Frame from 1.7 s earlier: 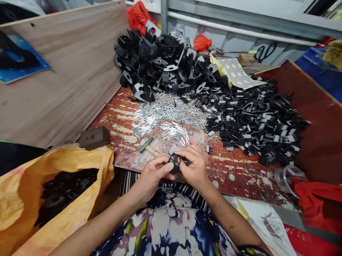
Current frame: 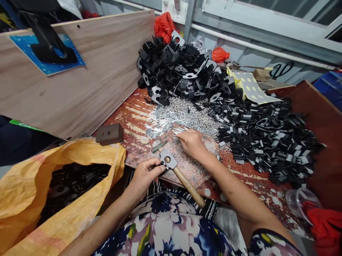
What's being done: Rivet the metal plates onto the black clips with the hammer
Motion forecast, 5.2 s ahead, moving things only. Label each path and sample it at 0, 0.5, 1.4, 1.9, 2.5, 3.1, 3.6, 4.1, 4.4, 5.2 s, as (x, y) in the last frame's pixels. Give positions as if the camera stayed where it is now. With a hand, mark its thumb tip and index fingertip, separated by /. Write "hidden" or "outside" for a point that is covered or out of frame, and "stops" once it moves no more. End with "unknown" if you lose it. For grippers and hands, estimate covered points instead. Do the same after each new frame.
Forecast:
green-headed hammer with wooden handle: (179, 174) (179, 174) (179, 174) (173, 167) (163, 171) (174, 163) (180, 166) stops
flat black plate with round hole: (167, 161) (161, 160) (163, 158) (137, 187) (140, 179) hidden hidden hidden hidden hidden
small black clip: (164, 165) (155, 165) hidden hidden hidden hidden hidden hidden hidden hidden
flat black plate with round hole: hidden hidden hidden hidden hidden hidden hidden (187, 103) (164, 148) (169, 169)
small black clip: hidden hidden hidden hidden hidden hidden hidden hidden (226, 161) (212, 164)
left hand: (166, 167)/(159, 174) (151, 159)/(155, 165) (160, 161)/(159, 165) (131, 171)/(136, 172) (137, 164)/(135, 176) unknown
right hand: (179, 140)/(174, 141) (175, 141)/(172, 143) (164, 169)/(159, 173) (177, 172)/(181, 171) (181, 176)/(170, 164) (177, 167)/(172, 160) (189, 114)/(186, 111) (186, 108)/(185, 112) (170, 162)/(167, 158) (215, 162)/(212, 159)

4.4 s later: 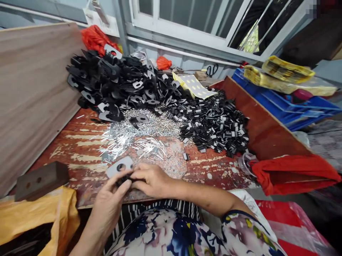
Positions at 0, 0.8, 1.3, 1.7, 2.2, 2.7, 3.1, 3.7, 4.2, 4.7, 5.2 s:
flat black plate with round hole: (121, 169) (133, 188) (149, 178) (143, 178) (121, 181) (129, 186) (120, 186) (114, 191) (116, 197) (116, 192) (114, 206)
small black clip: (185, 156) (176, 163) (152, 175) (138, 188) (117, 191) (126, 199) (107, 196) (96, 206) hidden hidden hidden
left hand: (131, 180)/(127, 171) (128, 195)/(128, 197) (149, 188)/(151, 190) (142, 191)/(146, 195) (125, 194)/(126, 193) (138, 201)/(132, 214) (120, 196)/(111, 210) (106, 201)/(107, 206) (114, 195)/(120, 196) (112, 197)/(118, 198) (110, 221)/(114, 214)
right hand: (132, 180)/(128, 178) (180, 160)/(178, 158) (160, 169)/(154, 170) (149, 186)/(136, 184) (146, 154)/(148, 157) (134, 200)/(141, 199) (140, 149)/(136, 151) (147, 163)/(146, 164) (123, 197)/(116, 200) (123, 201)/(107, 206) (119, 220)/(105, 219)

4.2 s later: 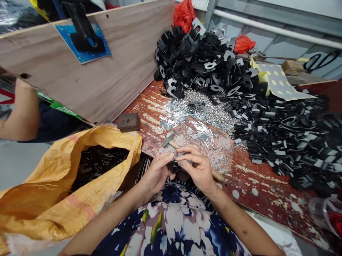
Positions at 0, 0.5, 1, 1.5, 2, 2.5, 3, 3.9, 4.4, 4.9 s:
green-headed hammer with wooden handle: (193, 158) (193, 158) (193, 158) (187, 160) (188, 127) (188, 157) (182, 163) (207, 145) stops
flat black plate with round hole: (174, 158) (174, 154) (172, 163) (152, 182) (150, 173) (155, 161) (155, 166) hidden hidden hidden
flat black plate with round hole: (196, 107) (196, 107) (196, 107) (196, 107) (196, 107) (196, 107) (196, 107) (196, 107) (182, 146) (181, 148)
left hand: (174, 155)/(175, 158) (172, 156)/(173, 159) (169, 173)/(168, 169) (148, 165)/(153, 164) (148, 156)/(151, 159) (152, 152)/(152, 162) (152, 152)/(152, 161) unknown
right hand: (180, 160)/(176, 160) (178, 164)/(170, 160) (173, 175)/(165, 168) (196, 168)/(197, 167) (191, 137)/(188, 131) (199, 172)/(192, 155) (193, 174)/(184, 159) (204, 116)/(201, 112) (192, 136)/(184, 136) (255, 128)/(245, 124)

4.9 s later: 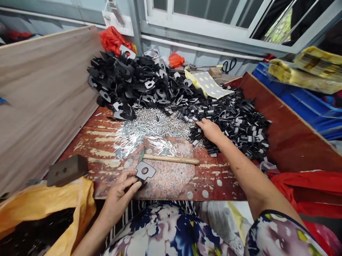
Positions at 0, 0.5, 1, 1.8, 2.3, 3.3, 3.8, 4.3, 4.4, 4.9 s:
flat black plate with round hole: (144, 172) (149, 173) (144, 174) (145, 175) (136, 173) (140, 176) (133, 173) (133, 170) (133, 170) (131, 174)
small black clip: hidden (182, 148) (171, 167) (143, 180) (132, 178) (132, 183) (123, 182) hidden hidden hidden
left hand: (139, 183)/(140, 188) (141, 177)/(142, 183) (136, 179)/(137, 184) (141, 184)/(143, 189) (131, 183)/(132, 185) (137, 182)/(129, 197) (121, 181)/(120, 188) (118, 176)/(124, 180) (118, 177)/(125, 181) (119, 183)/(119, 190)
right hand: (203, 127)/(196, 126) (187, 146)/(184, 140) (172, 168)/(166, 168) (147, 184)/(140, 180) (163, 141)/(161, 143) (151, 160)/(144, 158) (151, 143)/(150, 144) (126, 181)/(120, 186) (127, 180)/(122, 185) (116, 197)/(112, 199)

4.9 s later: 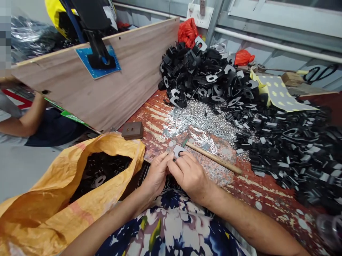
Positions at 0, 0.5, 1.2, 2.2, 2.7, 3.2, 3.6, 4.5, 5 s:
green-headed hammer with wooden handle: (212, 156) (205, 153) (185, 175) (194, 174) stops
flat black plate with round hole: (178, 153) (154, 177) (157, 169) hidden hidden hidden hidden hidden hidden
flat black plate with round hole: hidden (176, 96) (176, 96) (176, 96) (185, 96) (178, 152) (184, 152) (186, 156) (209, 164)
small black clip: hidden hidden hidden hidden hidden hidden hidden (221, 167) (211, 166)
left hand: (176, 156)/(171, 161) (149, 163)/(155, 163) (156, 157)/(155, 168) unknown
right hand: (173, 165)/(168, 166) (208, 153)/(210, 155) (197, 176)/(183, 162) (186, 146)/(188, 150) (194, 99)/(191, 101) unknown

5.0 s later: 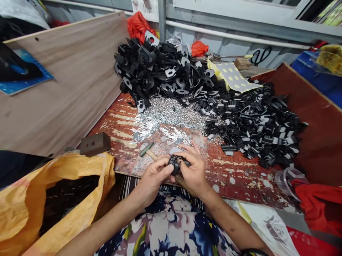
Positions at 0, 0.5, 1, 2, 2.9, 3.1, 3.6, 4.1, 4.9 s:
green-headed hammer with wooden handle: (167, 171) (167, 171) (167, 171) (167, 171) (167, 171) (167, 171) (167, 167) (149, 172) (160, 161)
flat black plate with round hole: (175, 158) (166, 162) (160, 158) (151, 158) (147, 153) (144, 158) (126, 182) (131, 176) hidden
small black clip: (177, 160) (167, 165) (158, 161) (145, 161) (139, 164) (138, 164) hidden hidden hidden
left hand: (174, 167)/(175, 173) (167, 165)/(168, 169) (158, 164)/(158, 165) (146, 162)/(142, 170) (138, 159)/(140, 162) (130, 166)/(135, 167) (119, 175)/(126, 177) (124, 168)/(127, 179) unknown
right hand: (179, 159)/(171, 158) (173, 167)/(163, 166) (182, 132)/(179, 135) (166, 129)/(163, 128) (146, 168)/(138, 173) (147, 165)/(141, 171) (170, 170)/(171, 168) (166, 175)/(151, 165) (164, 167)/(160, 162)

